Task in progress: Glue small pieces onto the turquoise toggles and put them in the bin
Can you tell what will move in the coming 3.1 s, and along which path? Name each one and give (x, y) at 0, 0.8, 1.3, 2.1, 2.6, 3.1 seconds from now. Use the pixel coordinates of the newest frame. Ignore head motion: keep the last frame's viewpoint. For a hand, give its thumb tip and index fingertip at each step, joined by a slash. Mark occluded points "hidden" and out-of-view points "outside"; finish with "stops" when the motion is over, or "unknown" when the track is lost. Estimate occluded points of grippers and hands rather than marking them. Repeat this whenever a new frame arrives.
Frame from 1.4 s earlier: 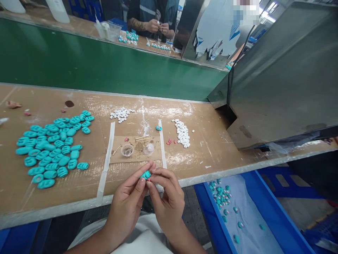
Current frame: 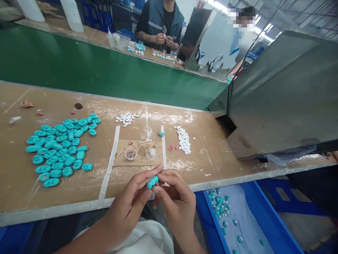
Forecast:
turquoise toggle: (153, 182) (140, 130) (135, 139) (137, 140) (137, 141) (139, 141)
small pink piece: (157, 184) hidden hidden (134, 145) (136, 145) hidden
left hand: (150, 190)/(158, 174) (141, 129)/(147, 126) (138, 131)/(143, 132) (138, 139)/(143, 134) (137, 138)/(143, 134) (138, 142)/(145, 133)
right hand: (154, 189)/(157, 180) (143, 138)/(141, 132) (141, 146)/(134, 142) (141, 147)/(133, 144) (143, 149)/(135, 145) (141, 146)/(142, 144)

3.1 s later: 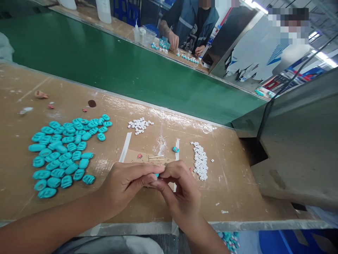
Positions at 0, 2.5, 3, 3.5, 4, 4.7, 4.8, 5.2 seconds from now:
turquoise toggle: (156, 175) (159, 211) (161, 187) (159, 178) (155, 172) (162, 171) (179, 157) (192, 143)
small pink piece: hidden hidden hidden hidden hidden (160, 171) (176, 158) hidden
left hand: (154, 175)/(167, 167) (154, 221)/(165, 188) (155, 188)/(160, 179) (158, 181)/(162, 171) (157, 174)/(161, 163) (157, 182)/(157, 161) (151, 178)/(153, 171) (119, 162)/(128, 178)

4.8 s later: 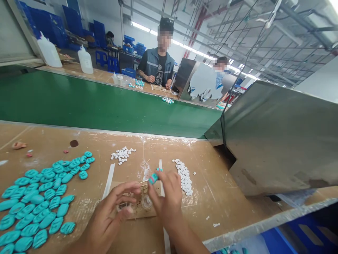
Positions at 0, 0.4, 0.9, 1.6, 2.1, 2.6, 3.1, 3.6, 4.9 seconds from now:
turquoise toggle: (153, 179) (166, 163) (157, 167) (157, 172) stops
turquoise toggle: (83, 175) (83, 175) (83, 175) (85, 177) (85, 178) (108, 175) (135, 200) (118, 175) (125, 183)
wooden glue toothpick: hidden hidden hidden hidden hidden hidden hidden (129, 200) (143, 184)
left hand: (127, 202)/(131, 196) (99, 193)/(108, 207) (85, 190)/(96, 195) (86, 174)/(90, 175) (75, 181)/(86, 176) (105, 181)/(109, 176) (129, 207)/(130, 199) (118, 174)/(116, 170) (128, 187)/(125, 179)
right hand: (153, 181)/(154, 176) (164, 166)/(165, 163) (158, 164)/(160, 167) (163, 175)/(165, 186) (175, 175)/(171, 178) (132, 207)/(128, 200) (134, 205)/(128, 198) (134, 198)/(130, 189) (155, 182)/(150, 187)

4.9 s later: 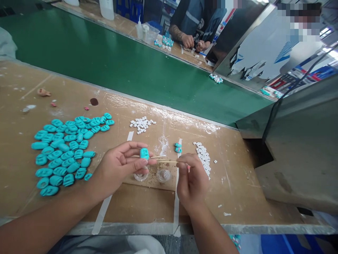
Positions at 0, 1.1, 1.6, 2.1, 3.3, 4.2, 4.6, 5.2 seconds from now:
turquoise toggle: (144, 154) (154, 168) (154, 168) (151, 164) (152, 165) (153, 167) (153, 167) (130, 138)
wooden glue toothpick: (168, 162) (165, 171) (165, 171) (168, 168) (169, 169) (165, 171) (164, 170) hidden
left hand: (152, 161)/(147, 150) (159, 175)/(160, 163) (159, 175)/(160, 163) (155, 166)/(154, 156) (157, 172)/(155, 161) (159, 173)/(157, 162) (158, 173)/(157, 161) (140, 140)/(134, 133)
right hand: (183, 163)/(176, 166) (178, 174)/(170, 175) (178, 173)/(171, 175) (183, 169)/(176, 171) (183, 174)/(177, 171) (179, 176)/(170, 173) (178, 175)/(169, 170) (152, 174)/(148, 177)

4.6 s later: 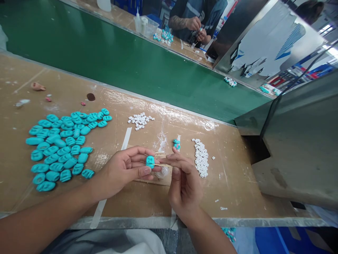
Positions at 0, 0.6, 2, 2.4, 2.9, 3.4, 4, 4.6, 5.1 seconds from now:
turquoise toggle: (150, 162) (127, 133) (135, 138) (141, 145) (143, 149) (152, 164) (152, 168) (150, 168) (154, 175)
small pink piece: hidden hidden hidden (187, 155) (175, 156) (162, 170) (156, 171) hidden hidden
left hand: (155, 167)/(154, 156) (137, 135)/(131, 128) (142, 141)/(136, 134) (144, 149)/(141, 141) (151, 155)/(145, 144) (153, 171)/(156, 156) (151, 174)/(159, 161) (153, 172)/(159, 164) (150, 178)/(162, 173)
right hand: (176, 170)/(167, 165) (150, 169)/(146, 172) (192, 168)/(189, 169) (187, 155)/(188, 159) (173, 163)/(174, 153) (166, 172)/(159, 168) (162, 175)/(153, 171) (160, 175)/(149, 170) (154, 183)/(154, 166)

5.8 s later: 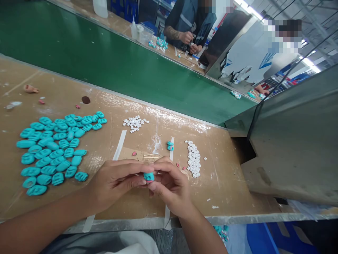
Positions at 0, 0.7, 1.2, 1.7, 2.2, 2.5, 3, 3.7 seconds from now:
turquoise toggle: (149, 176) (150, 184) (150, 183) (150, 184) (149, 185) (147, 178) (146, 176) (149, 178)
left hand: (143, 179)/(155, 172) (145, 183)/(158, 180) (143, 185)/(156, 182) (145, 183)/(159, 183) (143, 184)/(159, 183) (140, 178)/(156, 170) (139, 176)/(149, 166) (147, 180)/(141, 171)
right hand: (149, 188)/(152, 169) (150, 193)/(155, 176) (149, 190)/(151, 178) (150, 190)/(150, 178) (147, 190)/(148, 180) (148, 187)/(142, 173) (148, 183)/(145, 172) (148, 189)/(149, 177)

